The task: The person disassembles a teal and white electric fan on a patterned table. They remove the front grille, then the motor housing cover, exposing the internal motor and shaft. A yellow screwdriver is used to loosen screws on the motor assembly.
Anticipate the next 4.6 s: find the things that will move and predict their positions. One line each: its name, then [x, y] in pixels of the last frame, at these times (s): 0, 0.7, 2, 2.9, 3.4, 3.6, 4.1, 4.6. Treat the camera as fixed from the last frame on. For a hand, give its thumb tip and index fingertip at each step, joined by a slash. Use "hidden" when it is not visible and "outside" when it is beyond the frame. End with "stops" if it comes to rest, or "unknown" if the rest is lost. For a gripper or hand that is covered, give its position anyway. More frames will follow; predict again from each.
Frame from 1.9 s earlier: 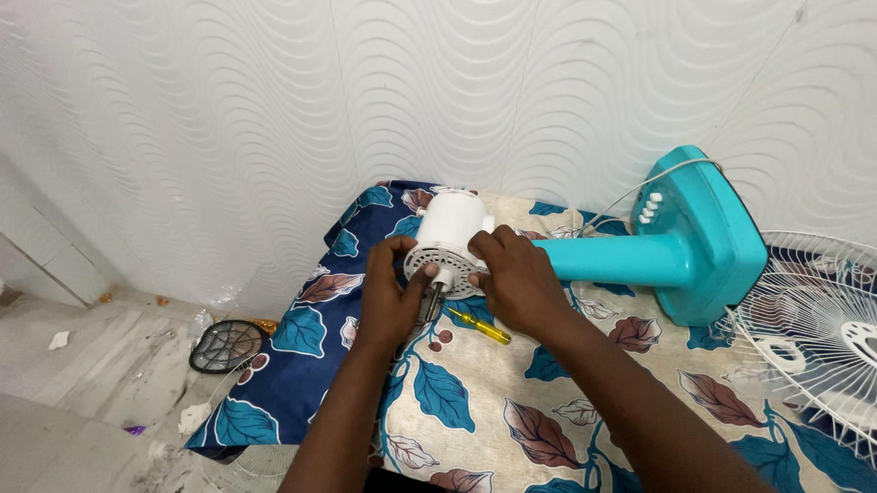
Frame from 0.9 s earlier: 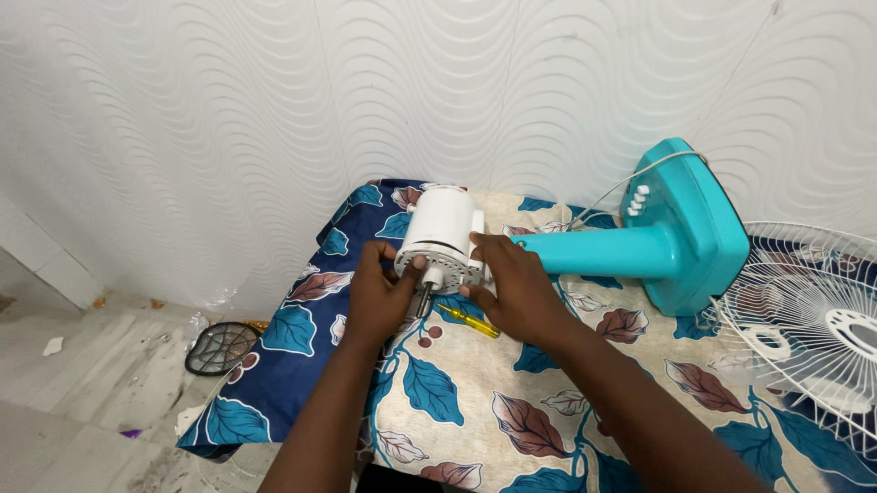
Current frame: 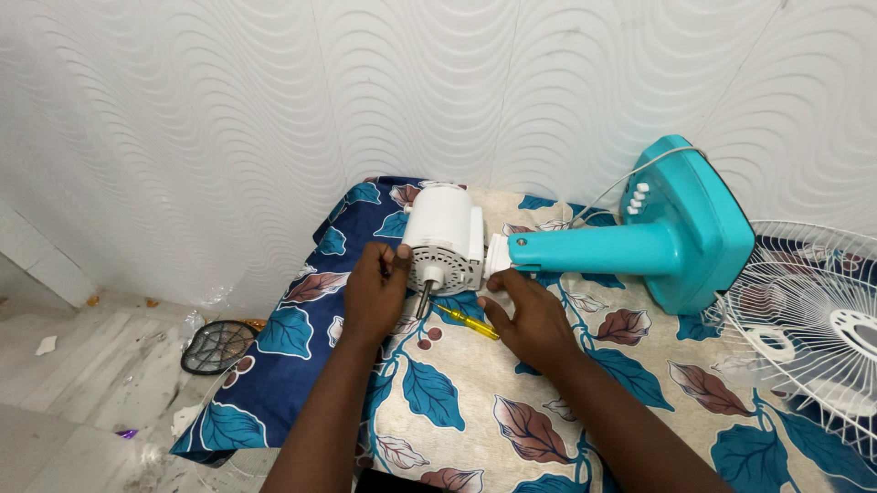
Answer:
right hand: [480, 301]/[491, 285] [470, 306]/[477, 298] [478, 280]/[477, 292] [465, 302]/[474, 273] [469, 299]/[474, 279] [468, 298]/[476, 281] [466, 299]/[474, 282] [465, 296]/[470, 277]

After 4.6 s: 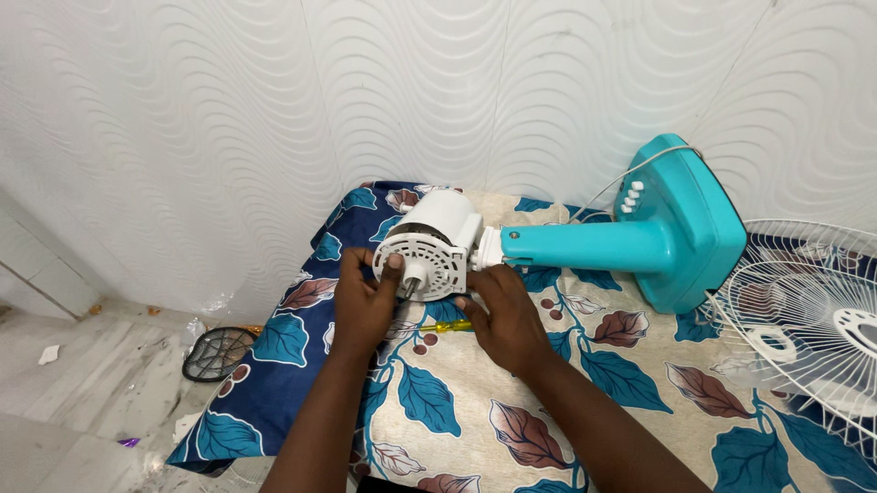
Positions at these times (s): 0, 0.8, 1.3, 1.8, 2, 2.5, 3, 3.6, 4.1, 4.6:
round white vented motor cover: [419, 268] [421, 286] [418, 298] [417, 309] [415, 310] [523, 233] [588, 230] [634, 245] [800, 274] [797, 270]
left hand: [398, 256]/[381, 267] [376, 252]/[399, 265] [379, 272]/[393, 245] [381, 270]/[396, 242] [380, 267]/[395, 239] [425, 285]/[396, 239] [427, 283]/[396, 247] [432, 281]/[404, 244] [418, 270]/[394, 257] [413, 248]/[395, 248]
right hand: [459, 300]/[464, 281] [456, 307]/[463, 297] [447, 314]/[464, 313] [458, 322]/[462, 318] [459, 326]/[462, 318] [561, 254]/[556, 277] [630, 245]/[621, 250] [674, 287]/[665, 282] [840, 300]/[818, 301] [845, 304]/[812, 307]

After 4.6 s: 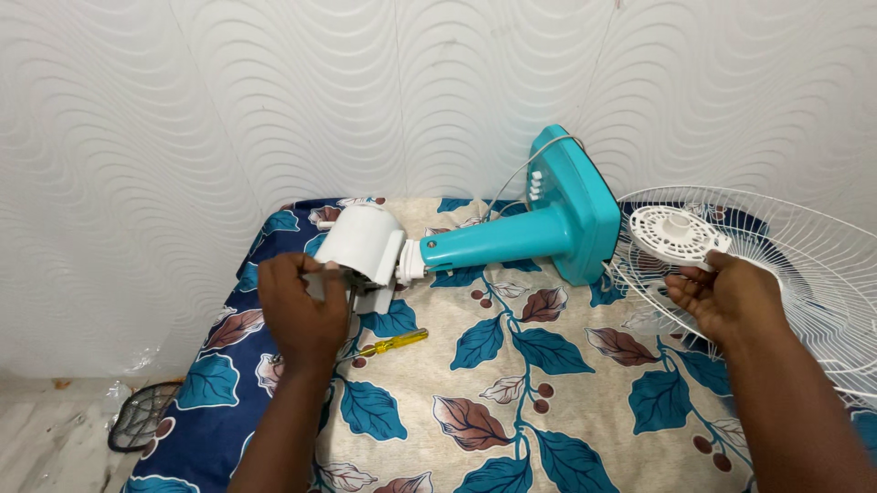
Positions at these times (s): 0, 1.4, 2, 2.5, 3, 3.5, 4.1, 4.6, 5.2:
round white vented motor cover: [676, 234] [667, 284] stops
left hand: [333, 266]/[314, 269] [344, 270]/[309, 248] [315, 277]/[313, 260] [318, 280]/[317, 264] [321, 281]/[314, 264] [320, 282]/[318, 266] [321, 285]/[328, 256] [362, 234]/[356, 248] [362, 230]/[317, 238]
right hand: [715, 257]/[693, 265] [454, 295]/[452, 292] [423, 276]/[410, 283] [420, 269]/[411, 281] [423, 275]/[415, 282] [427, 273]/[418, 283] stops

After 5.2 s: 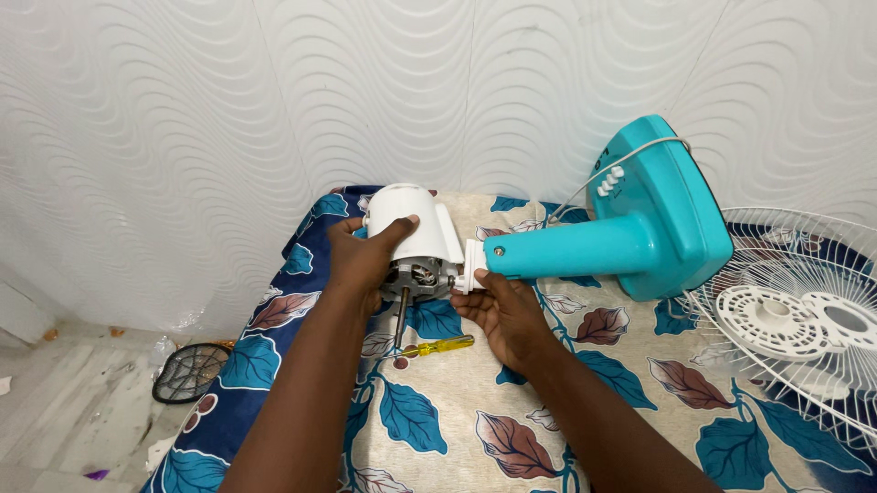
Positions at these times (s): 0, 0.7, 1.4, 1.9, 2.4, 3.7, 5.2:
left hand: [414, 220]/[364, 223] [355, 220]/[388, 233] [345, 210]/[393, 213] [350, 199]/[403, 209] [379, 197]/[394, 235] [432, 221]/[364, 234] [436, 232]/[351, 216]

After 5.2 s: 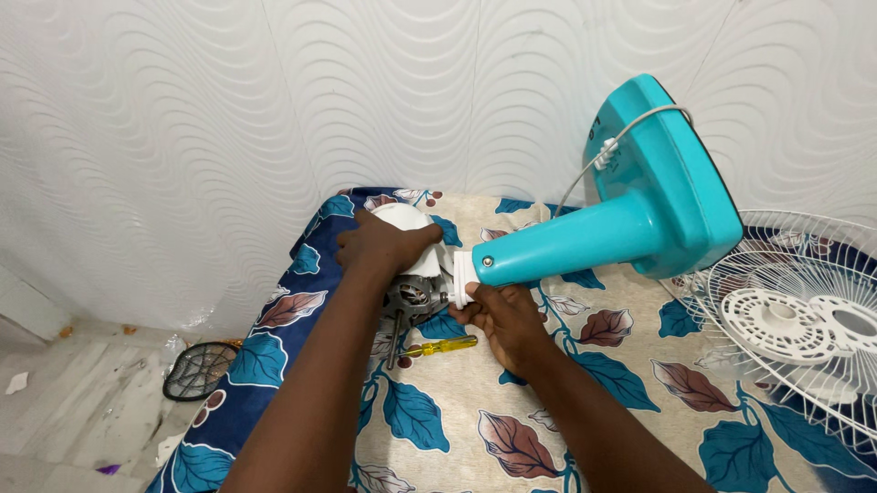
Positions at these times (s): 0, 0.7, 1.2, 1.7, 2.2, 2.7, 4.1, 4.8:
left hand: [438, 235]/[355, 218] [433, 225]/[348, 207] [432, 227]/[342, 217] [436, 229]/[347, 224] [382, 208]/[389, 235] [430, 235]/[406, 238] [399, 279]/[375, 245] [386, 272]/[391, 229]

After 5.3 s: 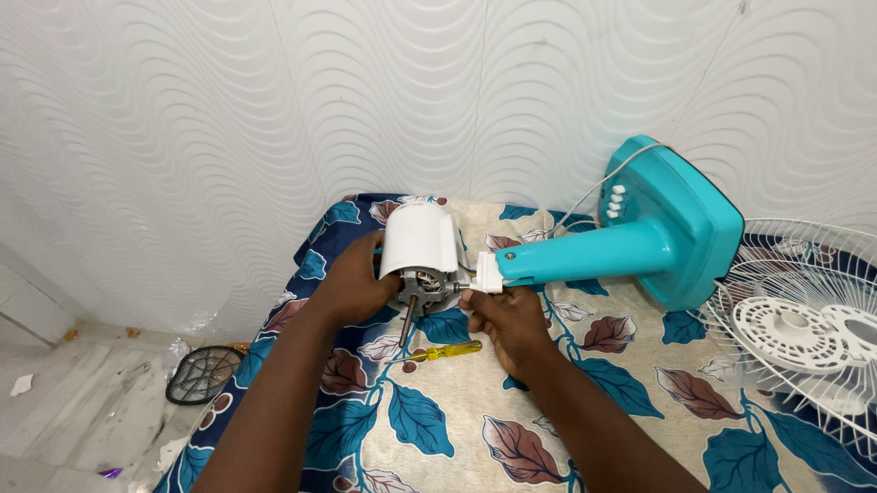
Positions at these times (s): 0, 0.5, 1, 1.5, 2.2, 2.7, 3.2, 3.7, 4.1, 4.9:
left hand: [399, 281]/[385, 231] [398, 275]/[404, 234] [393, 272]/[390, 234] [388, 272]/[381, 237] [386, 279]/[383, 233] [388, 281]/[387, 230] [385, 286]/[382, 232] [385, 280]/[379, 231] [386, 277]/[386, 240] [381, 272]/[377, 228]
right hand: [470, 297]/[473, 287] [471, 295]/[474, 286] [472, 289]/[474, 287] [485, 274]/[477, 283] [499, 274]/[487, 275] [501, 275]/[485, 274] [503, 277]/[482, 274] [502, 278]/[486, 278] stops

